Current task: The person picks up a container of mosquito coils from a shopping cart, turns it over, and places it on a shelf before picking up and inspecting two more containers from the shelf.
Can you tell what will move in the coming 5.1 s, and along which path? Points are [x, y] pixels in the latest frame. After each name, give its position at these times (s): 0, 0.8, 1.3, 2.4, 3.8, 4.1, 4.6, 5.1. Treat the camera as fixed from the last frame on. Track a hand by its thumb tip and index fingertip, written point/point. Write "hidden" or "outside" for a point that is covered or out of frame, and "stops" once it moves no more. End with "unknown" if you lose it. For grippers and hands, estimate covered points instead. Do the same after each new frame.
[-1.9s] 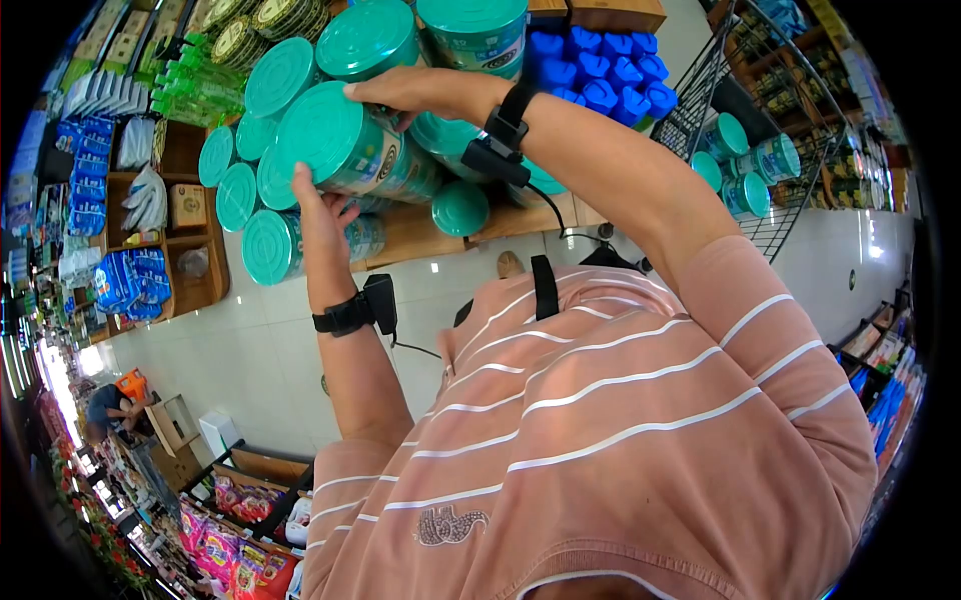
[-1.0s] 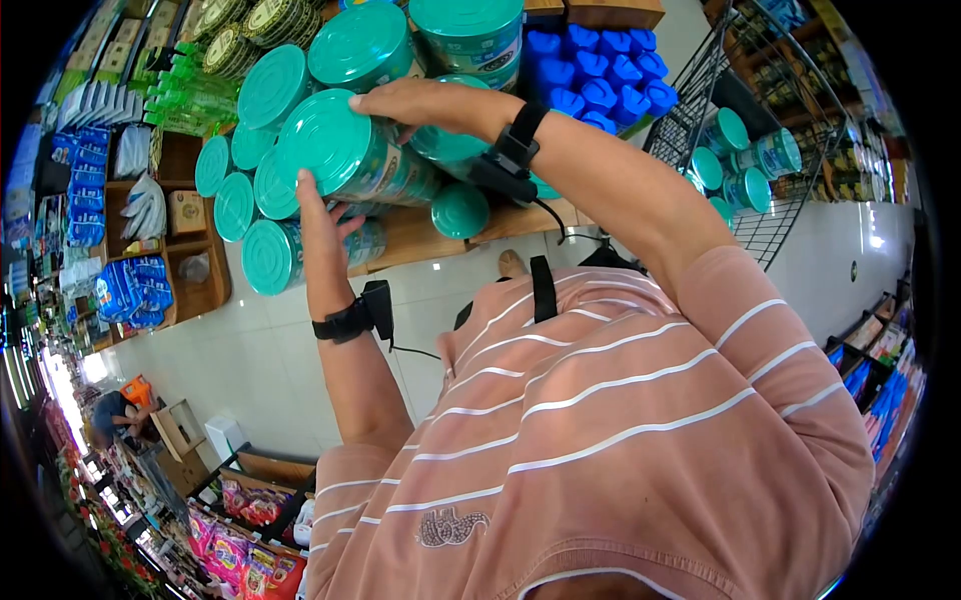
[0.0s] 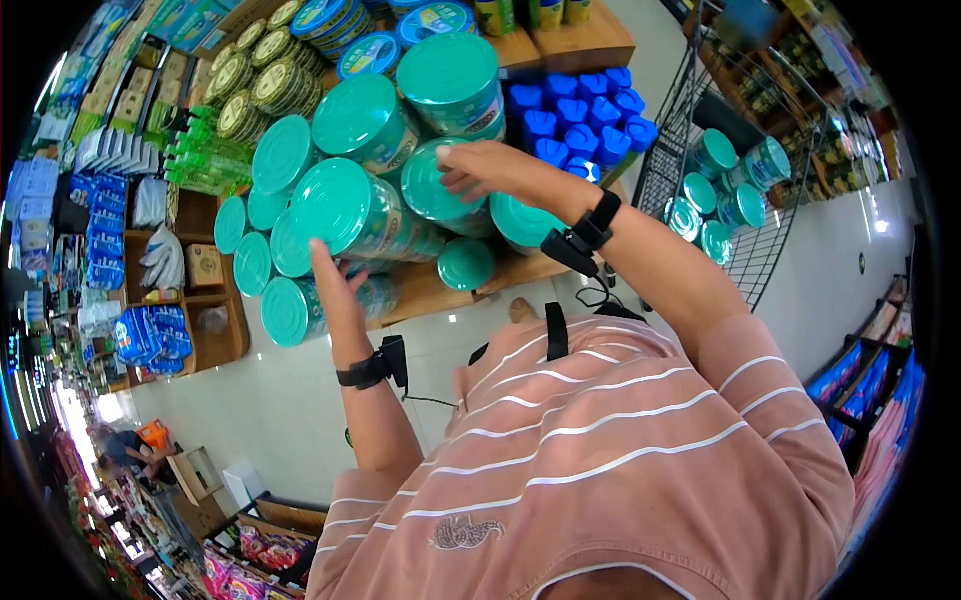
teal mosquito coil tub with blue label: [742, 206] [742, 206] [742, 206] [744, 208] [748, 177] [704, 168] [637, 186] [633, 247]
left hand: [312, 243]/[324, 238] [298, 270]/[321, 263] [550, 244]/[546, 258] [754, 186]/[735, 184] [742, 137]/[725, 138] [682, 141]/[671, 138] [596, 191]/[582, 172] [602, 288]/[575, 255]
right hand: [441, 148]/[442, 166] [648, 161]/[619, 177] [754, 199]/[737, 204] [761, 217]/[745, 229] [786, 176]/[743, 168] [752, 157]/[700, 156] [692, 166]/[641, 166] [674, 225]/[636, 222]

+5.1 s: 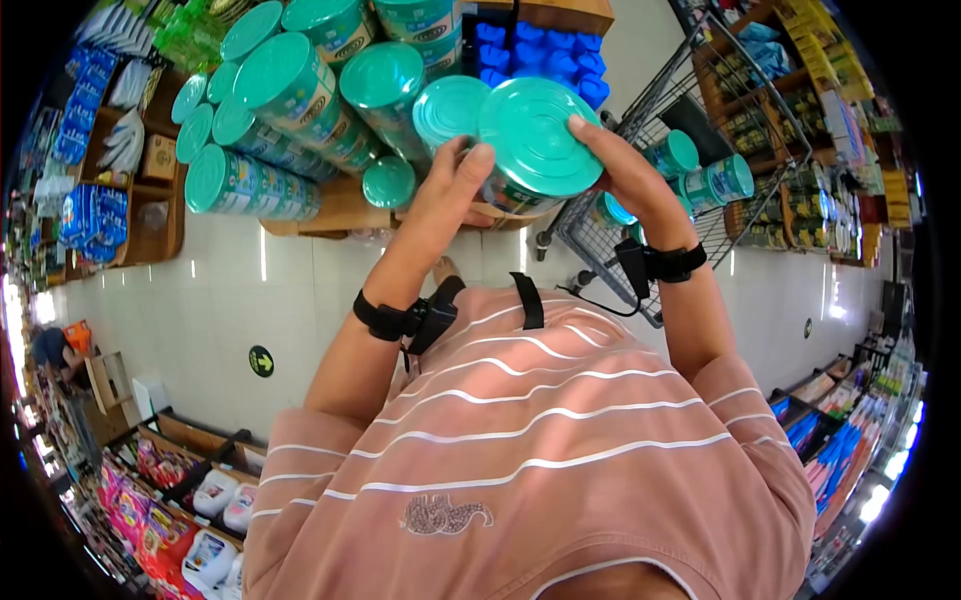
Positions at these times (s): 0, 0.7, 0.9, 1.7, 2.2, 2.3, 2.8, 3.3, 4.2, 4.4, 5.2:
teal mosquito coil tub with blue label: [538, 145] [504, 214] [472, 230] [400, 240] [404, 263] [405, 258] [408, 234] [408, 195] [395, 169] stops
left hand: [478, 143]/[473, 140] [410, 208]/[442, 204] [380, 229]/[420, 218] [333, 247]/[372, 237] [357, 269]/[386, 270] [356, 265]/[386, 266] [359, 243]/[390, 241] [367, 207]/[387, 210] [371, 183]/[377, 184] stops
right hand: [579, 117]/[549, 127] [552, 137]/[509, 171] [519, 146]/[485, 182] [418, 201]/[423, 219] [415, 227]/[423, 248] [417, 220]/[421, 244] [455, 184]/[441, 216] [434, 184]/[427, 196] [419, 183]/[419, 166] [426, 194]/[425, 182] [404, 185]/[403, 203]

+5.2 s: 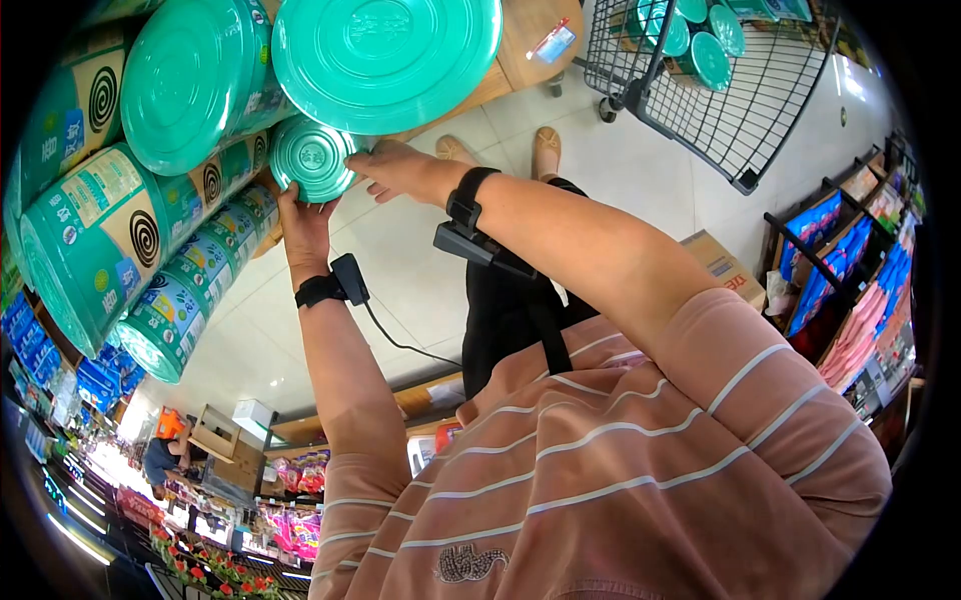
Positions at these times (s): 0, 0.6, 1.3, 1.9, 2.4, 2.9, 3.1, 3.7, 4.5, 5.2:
teal mosquito coil tub with tan label: [704, 60] [704, 60] [704, 60] [704, 60] [703, 63] [703, 72] [720, 74] [801, 50] hidden hidden
left hand: [290, 182]/[304, 166] [285, 178]/[298, 163] [429, 199]/[431, 201] [772, 57]/[740, 50] [726, 47]/[701, 29] [720, 61]/[705, 40] [737, 62]/[727, 43] [836, 94]/[846, 78] unknown
right hand: [344, 163]/[359, 174] [339, 164]/[352, 167] [637, 70]/[585, 94] [750, 74]/[730, 75] [721, 70]/[701, 78] [726, 77]/[703, 80] [743, 82]/[718, 81] [815, 67]/[775, 39] unknown

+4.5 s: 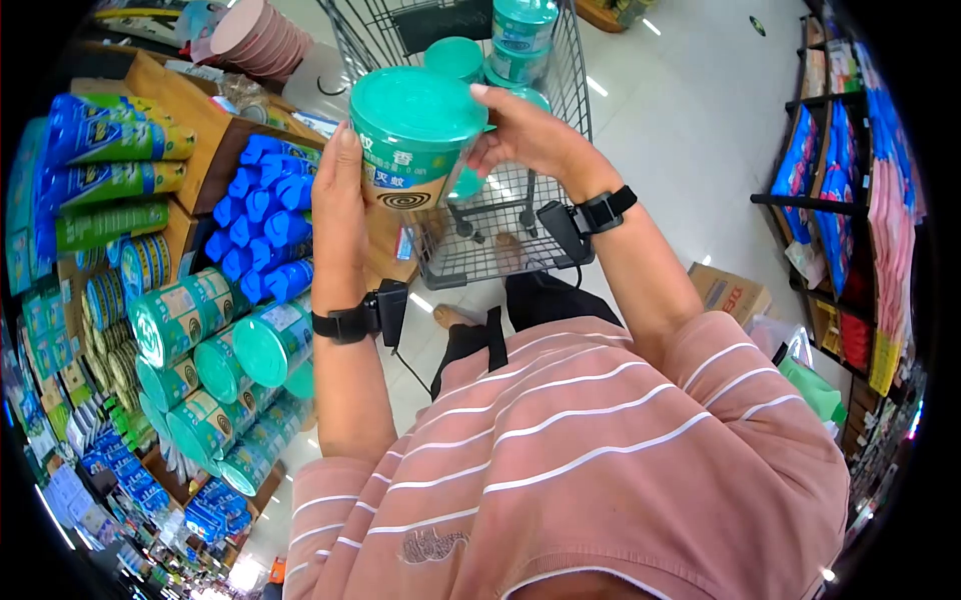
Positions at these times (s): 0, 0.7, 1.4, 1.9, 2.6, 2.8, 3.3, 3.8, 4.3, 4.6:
teal mosquito coil tub with tan label: [414, 138] [269, 328] [268, 374] [257, 440] [273, 488] [274, 477] [271, 497] [277, 495] [267, 483] [254, 447]
left hand: [345, 132]/[366, 119] [182, 373]/[231, 318] [198, 487]/[230, 418] [223, 510]/[238, 457] [229, 492]/[234, 451] [244, 478]/[246, 436] [258, 476]/[272, 420] [273, 471]/[286, 427] [266, 460]/[273, 415] [239, 453]/[241, 414]
right hand: [476, 89]/[453, 119] [306, 271]/[317, 272] [283, 349]/[261, 335] [258, 376]/[249, 361] [347, 524]/[294, 475] [352, 516]/[308, 489] [344, 552]/[304, 533] [328, 539]/[297, 527] [294, 528]/[268, 507] [257, 477]/[250, 443]

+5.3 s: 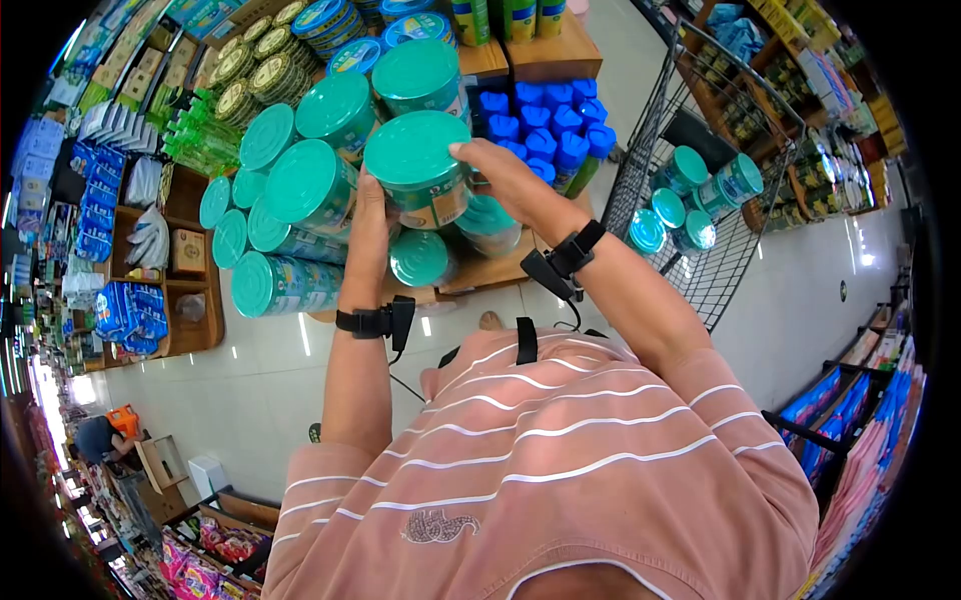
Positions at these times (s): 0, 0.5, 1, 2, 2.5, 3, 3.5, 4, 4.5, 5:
teal mosquito coil tub with tan label: [419, 167] [396, 151] [388, 150] [383, 152] [382, 154] [382, 159] [388, 159] [404, 156] [419, 153] [424, 147]
left hand: [363, 175]/[382, 162] [360, 173]/[358, 166] [358, 182]/[357, 172] [278, 222]/[283, 219] [331, 215]/[335, 199] [368, 189]/[346, 168] [362, 188]/[343, 170] [375, 191]/[357, 176] [375, 179]/[366, 179] [371, 171]/[379, 185]
right hand: [456, 146]/[447, 154] [436, 134]/[425, 131] [428, 134]/[432, 125] [425, 139]/[428, 145] [423, 139]/[431, 144] [424, 138]/[426, 147] [427, 132]/[431, 140] [428, 126]/[431, 135] [441, 115]/[437, 126] [446, 115]/[435, 128]

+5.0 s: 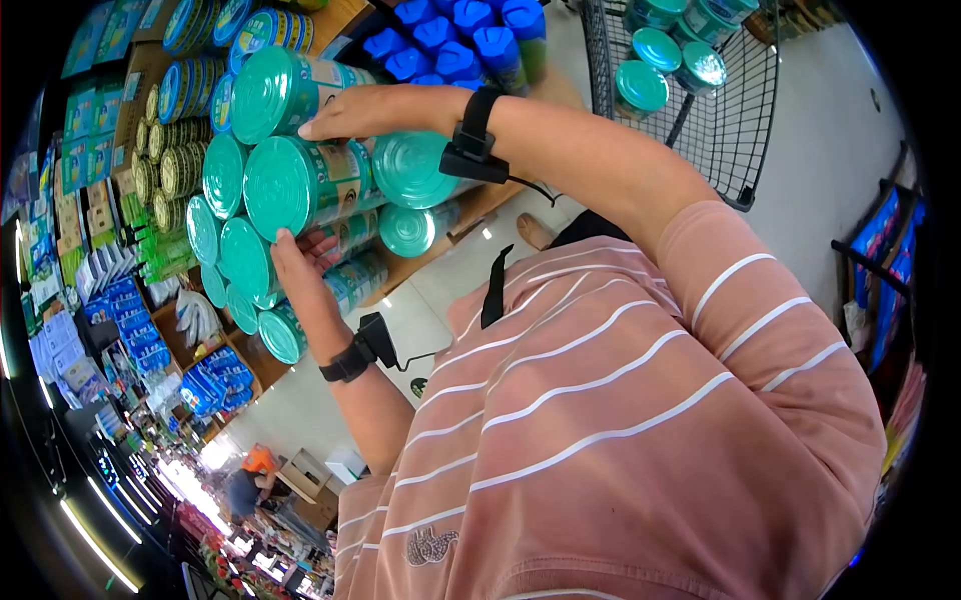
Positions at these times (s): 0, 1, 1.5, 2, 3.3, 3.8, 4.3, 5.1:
left hand: [281, 232]/[304, 226] [283, 231]/[308, 224] [281, 279]/[301, 255] [300, 268]/[320, 249] [334, 234]/[336, 215] [431, 211]/[445, 196] [656, 98]/[639, 101] outside
right hand: [302, 137]/[317, 136] [285, 155]/[310, 147] [283, 173]/[303, 151] [283, 170]/[303, 158] [285, 163]/[302, 148] [497, 71]/[495, 87] [734, 40]/[712, 47] [755, 0]/[748, 18]

